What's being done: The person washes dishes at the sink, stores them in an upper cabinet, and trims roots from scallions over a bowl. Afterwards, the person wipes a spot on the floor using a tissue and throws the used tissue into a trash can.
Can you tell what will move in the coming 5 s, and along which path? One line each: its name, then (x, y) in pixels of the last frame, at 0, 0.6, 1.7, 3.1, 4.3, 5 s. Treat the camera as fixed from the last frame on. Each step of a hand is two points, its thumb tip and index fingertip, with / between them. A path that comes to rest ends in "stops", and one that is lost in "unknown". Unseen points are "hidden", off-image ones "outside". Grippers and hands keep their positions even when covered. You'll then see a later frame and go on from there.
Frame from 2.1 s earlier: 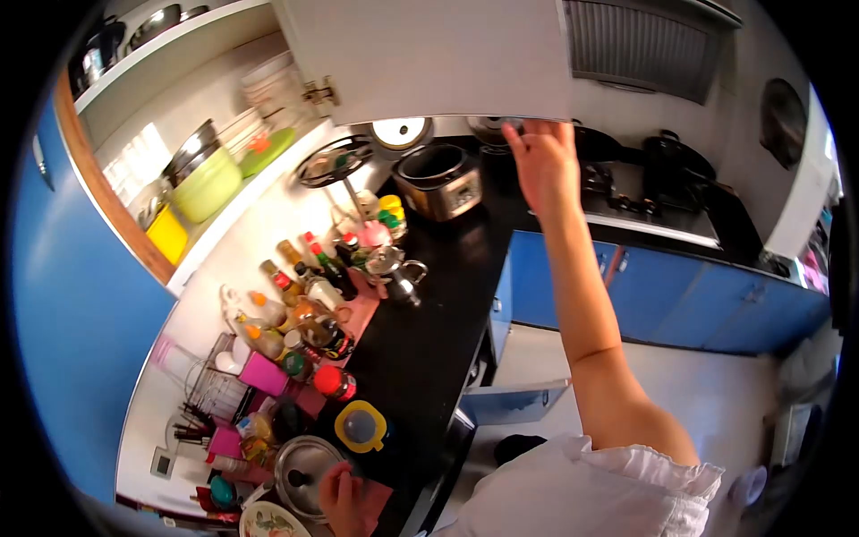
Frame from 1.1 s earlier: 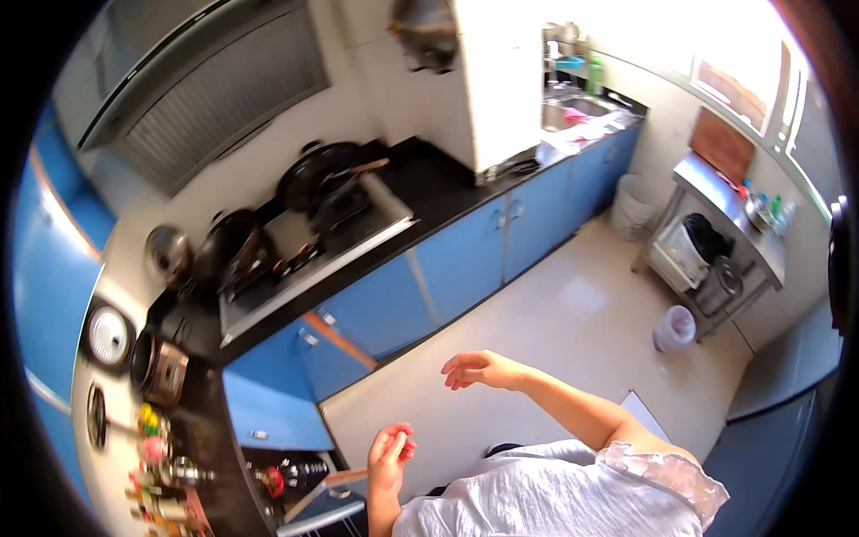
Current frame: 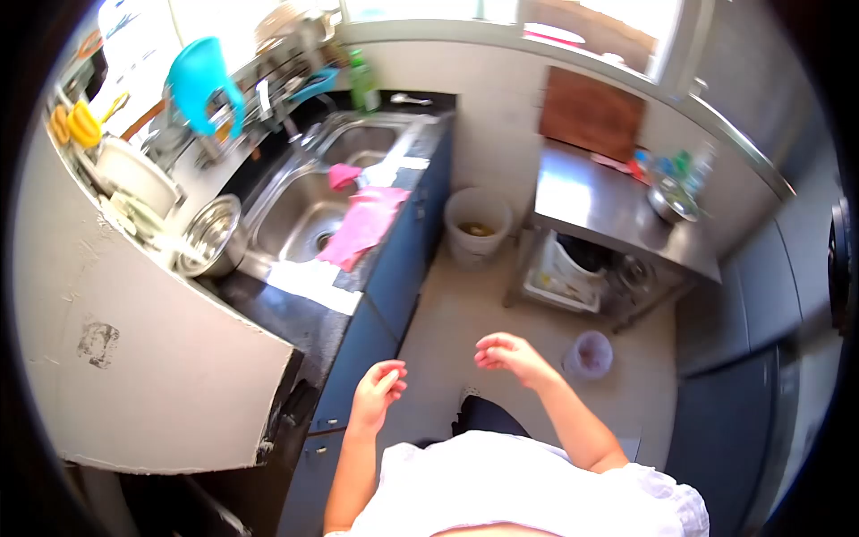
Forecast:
small pink cloth: (344, 176) (344, 176) (319, 199) hidden (295, 230) (330, 222)
metal sink strainer basket: (326, 243) (326, 243) (326, 243) (326, 243) (320, 233) (322, 169)
left hand: (396, 372)/(402, 365) (325, 223)/(328, 220) (301, 171)/(313, 173) (311, 217)/(309, 214) (286, 211)/(293, 221) (312, 193)/(325, 189)
right hand: (491, 350)/(481, 346) (393, 176)/(388, 178) (311, 179)/(308, 179) (318, 219)/(314, 222) (328, 228)/(330, 229) (340, 171)/(332, 170)

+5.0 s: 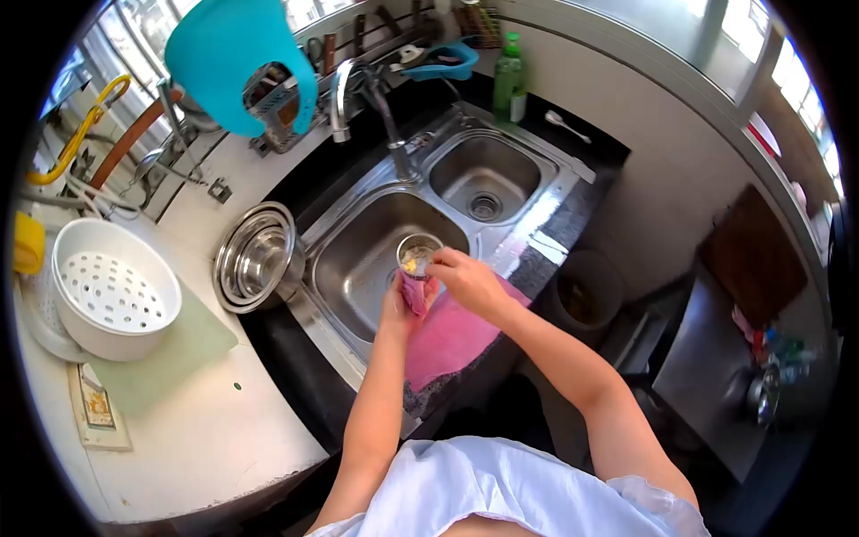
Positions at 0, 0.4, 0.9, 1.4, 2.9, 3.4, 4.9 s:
small pink cloth: (415, 294) (573, 375) (619, 475) (616, 446) (598, 439) (562, 446) (370, 245)
metal sink strainer basket: (419, 254) (587, 413) (650, 483) (614, 476) (622, 473) (613, 436) hidden
left hand: (398, 268)/(419, 263) (564, 382)/(576, 371) (625, 467)/(624, 472) (613, 457)/(616, 443) (602, 447)/(597, 438) (567, 454)/(566, 442) (332, 244)/(328, 228)
right hand: (445, 280)/(434, 273) (577, 433)/(577, 426) (644, 491)/(644, 487) (609, 484)/(609, 483) (616, 482)/(616, 484) (603, 453)/(606, 449) (421, 232)/(411, 222)

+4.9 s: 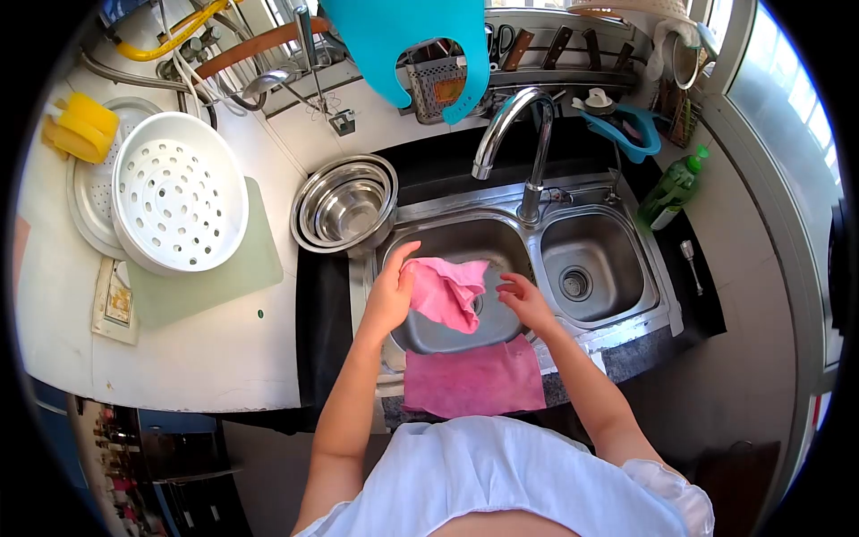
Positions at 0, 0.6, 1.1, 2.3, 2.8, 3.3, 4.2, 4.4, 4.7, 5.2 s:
small pink cloth: (446, 290) (463, 306) (419, 255) (463, 339) (430, 289) (455, 293) (485, 335) (513, 328) (526, 275) (554, 343)
left hand: (412, 267)/(418, 248) (463, 279)/(463, 268) (387, 259)/(373, 247) (456, 284)/(475, 271) (414, 263)/(444, 263) (480, 274)/(470, 273) (528, 227)/(530, 216) (531, 245)/(537, 229) (513, 326)/(508, 314) (567, 391)/(530, 368)
right hand: (501, 292)/(500, 275) (477, 289)/(501, 215) (404, 318)/(410, 303) (420, 254)/(396, 236) (406, 328)/(418, 272) (488, 291)/(463, 278) (507, 303)/(486, 289) (546, 290)/(517, 277) (525, 297)/(512, 290) (554, 330)/(530, 313)

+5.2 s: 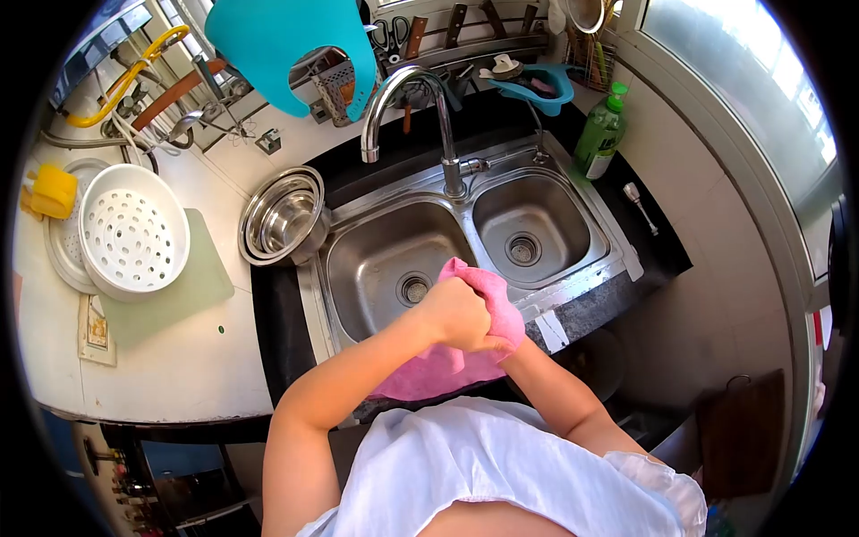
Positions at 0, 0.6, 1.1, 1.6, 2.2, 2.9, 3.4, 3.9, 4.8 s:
small pink cloth: (489, 306) (679, 179) (606, 105) (614, 110) stops
left hand: (501, 350)/(457, 333) (417, 307)/(424, 307) (398, 316)/(405, 317) (423, 308)/(418, 281) (485, 419)/(498, 403) outside outside outside outside
right hand: (464, 288)/(447, 278) (640, 155)/(659, 145) (615, 109)/(616, 95) (511, 284)/(502, 261) (529, 518)/(533, 505) outside outside outside outside

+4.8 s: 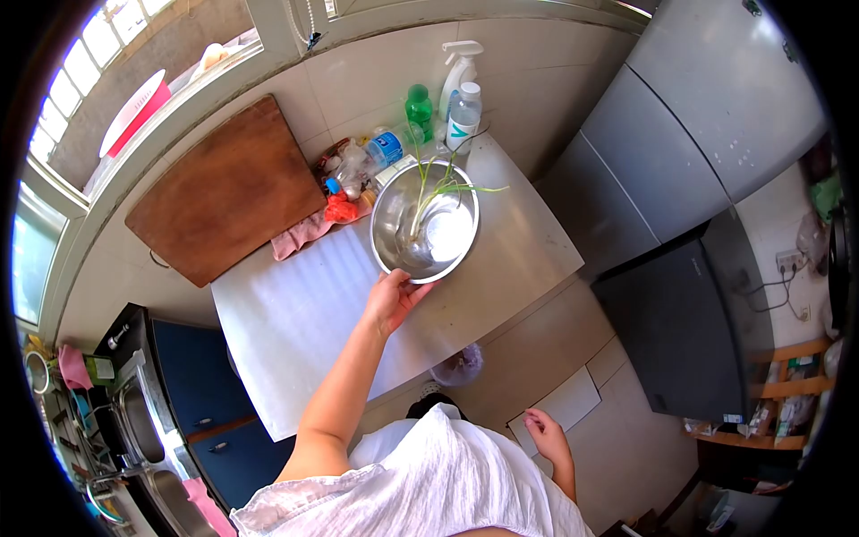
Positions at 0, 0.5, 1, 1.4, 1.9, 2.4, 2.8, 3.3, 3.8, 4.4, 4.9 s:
stainless steel bowl: (424, 222) (431, 214) (444, 223) stops
bunch of scallions: (429, 196) (429, 196) (429, 196) (429, 196) (447, 196) (450, 197) (451, 196) (448, 202) (461, 189) (464, 191) (489, 193)
left hand: (407, 274)/(413, 264) (424, 260)/(433, 259) (438, 270)/(422, 261) (406, 259)/(382, 235) (428, 217)/(421, 205) (425, 215)/(426, 212) (432, 217)/(429, 211) (436, 219)/(428, 215) (433, 211)/(426, 204) (443, 210)/(435, 203) (463, 206)/(457, 198)
right hand: (528, 422)/(528, 412) (528, 423)/(527, 413) (526, 426)/(527, 416) (536, 405)/(534, 395) (553, 224)/(550, 219) (474, 176)/(473, 173) (473, 173)/(476, 172) (501, 130)/(500, 129) (530, 152)/(523, 145) (505, 190)/(508, 186) (533, 191)/(534, 186)

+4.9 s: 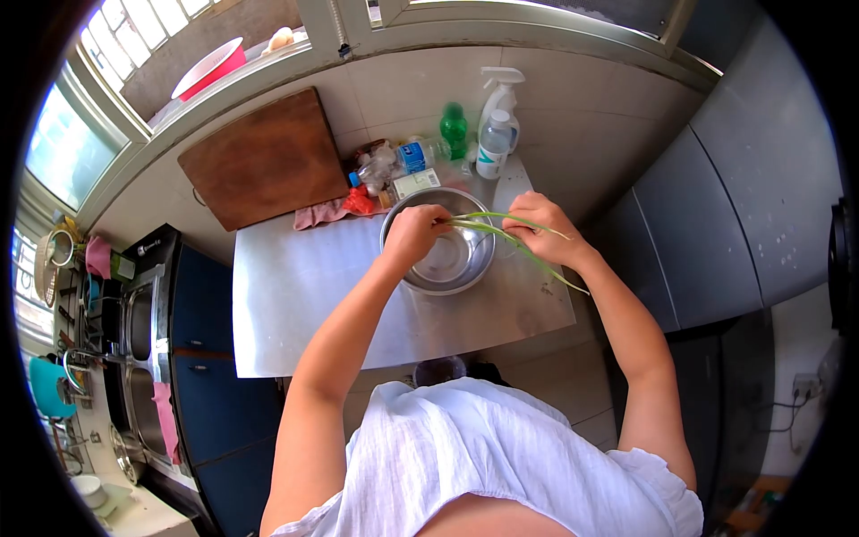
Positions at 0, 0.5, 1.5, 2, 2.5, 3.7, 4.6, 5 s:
bunch of scallions: (472, 223) (461, 214) (462, 219) (477, 217) (450, 216) (444, 208) (460, 211) (460, 215)
withered scallion leaf scraps: hidden (543, 168) (513, 254) (522, 255) (570, 206) (578, 207) (525, 239) (501, 253)
left hand: (448, 229)/(446, 219) (434, 227)/(429, 217) (439, 233)/(434, 223) (453, 225)/(450, 216) (417, 226)/(413, 220) (426, 231)/(419, 226) (444, 236)/(436, 234) (442, 239)/(437, 237)
right hand: (510, 230)/(512, 226) (551, 192)/(548, 188) (484, 222)/(483, 218) (505, 217)/(503, 214) (580, 186)/(574, 188) (583, 185)/(581, 191) (490, 209)/(494, 201) (488, 214)/(491, 206)

